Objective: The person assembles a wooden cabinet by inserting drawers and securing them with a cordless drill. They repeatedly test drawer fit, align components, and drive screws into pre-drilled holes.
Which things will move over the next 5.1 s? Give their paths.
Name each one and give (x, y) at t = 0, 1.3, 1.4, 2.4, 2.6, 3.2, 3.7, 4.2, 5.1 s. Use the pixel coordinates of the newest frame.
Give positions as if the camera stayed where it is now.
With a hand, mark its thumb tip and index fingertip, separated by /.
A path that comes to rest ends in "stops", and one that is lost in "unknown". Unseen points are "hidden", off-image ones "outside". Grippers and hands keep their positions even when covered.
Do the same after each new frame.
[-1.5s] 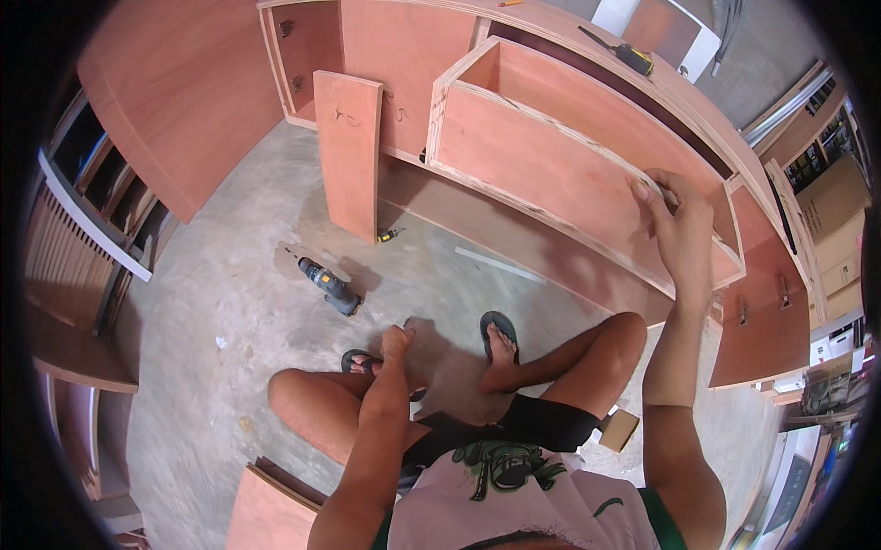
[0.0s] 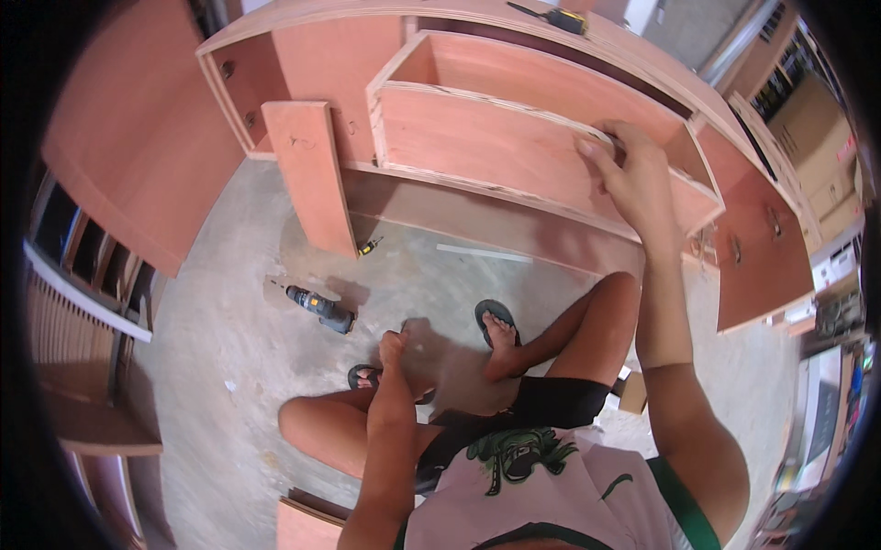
plywood drawer: (537, 137) (534, 150) (534, 150) (545, 152) (545, 148) (538, 116) (556, 90) (556, 90) (530, 100)
left hand: (409, 331)/(401, 338) (401, 334)/(395, 341) (401, 334)/(394, 341) (400, 340)/(394, 350) (395, 338)/(389, 346) (408, 340)/(399, 343) (419, 329)/(408, 330) (434, 316)/(424, 310) (459, 372)/(456, 370)
right hand: (588, 141)/(603, 133) (576, 164)/(597, 138) (577, 162)/(598, 136) (569, 180)/(593, 137) (567, 187)/(592, 138) (530, 177)/(539, 144) (470, 392)/(472, 384) (458, 385)/(460, 378) (581, 119)/(581, 126)

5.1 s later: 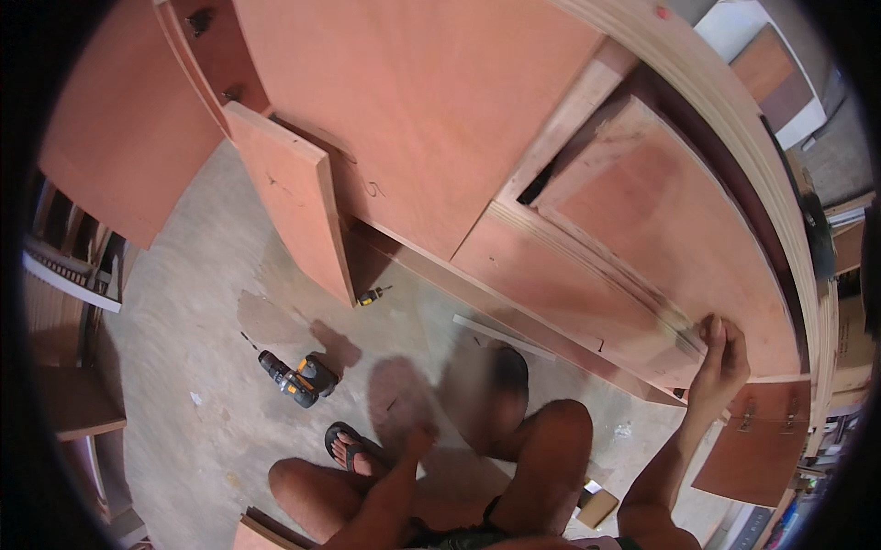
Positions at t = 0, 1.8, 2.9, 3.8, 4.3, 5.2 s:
plywood drawer: (661, 227) (765, 438) stops
left hand: (436, 433)/(432, 428) (348, 426)/(341, 439) (359, 528)/(368, 485) unknown
right hand: (715, 322)/(707, 324) (591, 543)/(582, 546) unknown

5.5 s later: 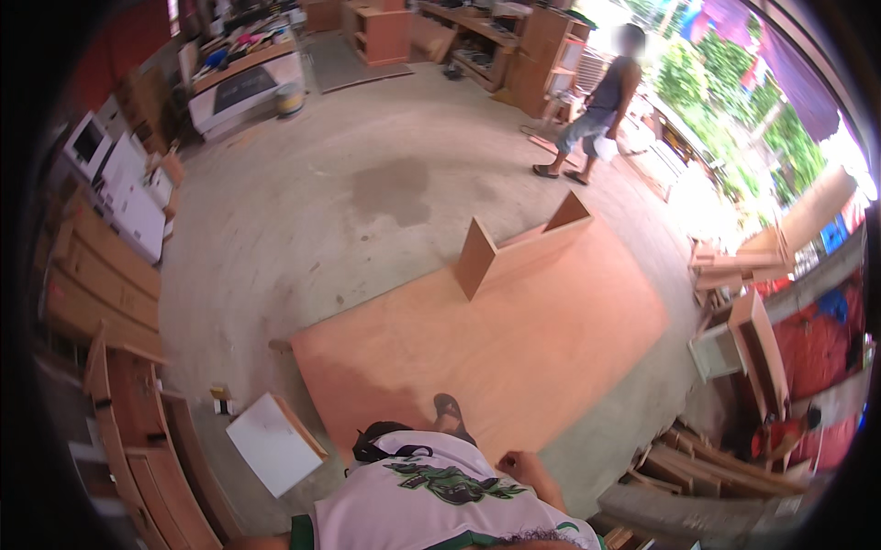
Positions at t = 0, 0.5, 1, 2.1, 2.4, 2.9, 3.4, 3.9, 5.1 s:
left hand: (368, 480)/(364, 476) (405, 502)/(400, 500) (355, 337)/(357, 336) (350, 196)/(361, 195) (325, 163)/(334, 167) (315, 132)/(321, 138) (319, 102)/(322, 107) (321, 81)/(322, 86) (325, 34)/(326, 36)
right hand: (496, 466)/(500, 464) (471, 363)/(474, 358) (412, 333)/(412, 335) (369, 189)/(369, 195) (349, 157)/(347, 161) (338, 124)/(337, 129) (337, 98)/(335, 102) (334, 79)/(335, 83) (335, 30)/(337, 32)

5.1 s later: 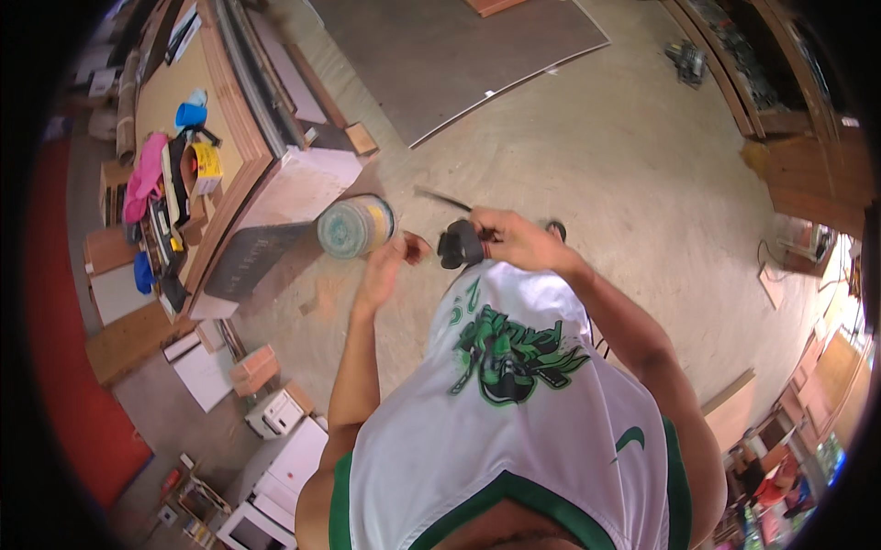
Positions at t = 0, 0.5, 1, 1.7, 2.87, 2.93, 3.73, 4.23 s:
black waist bag: hidden hidden (325, 5) (216, 2) (176, 72) (181, 74) stops
black elastic strap: (460, 243) (286, 232) (255, 74) (180, 148) stops
left hand: (415, 244)/(424, 245) (378, 140)/(360, 129) (310, 11)/(315, 18) outside (152, 108)/(158, 102) (158, 114)/(164, 108) (199, 50)/(202, 50) (198, 55)/(201, 60)
right hand: (471, 255)/(478, 240) (225, 95)/(221, 90) outside outside/(263, 1) (197, 49)/(202, 42) (199, 52)/(204, 45) (183, 59)/(187, 60) (166, 107)/(165, 114)

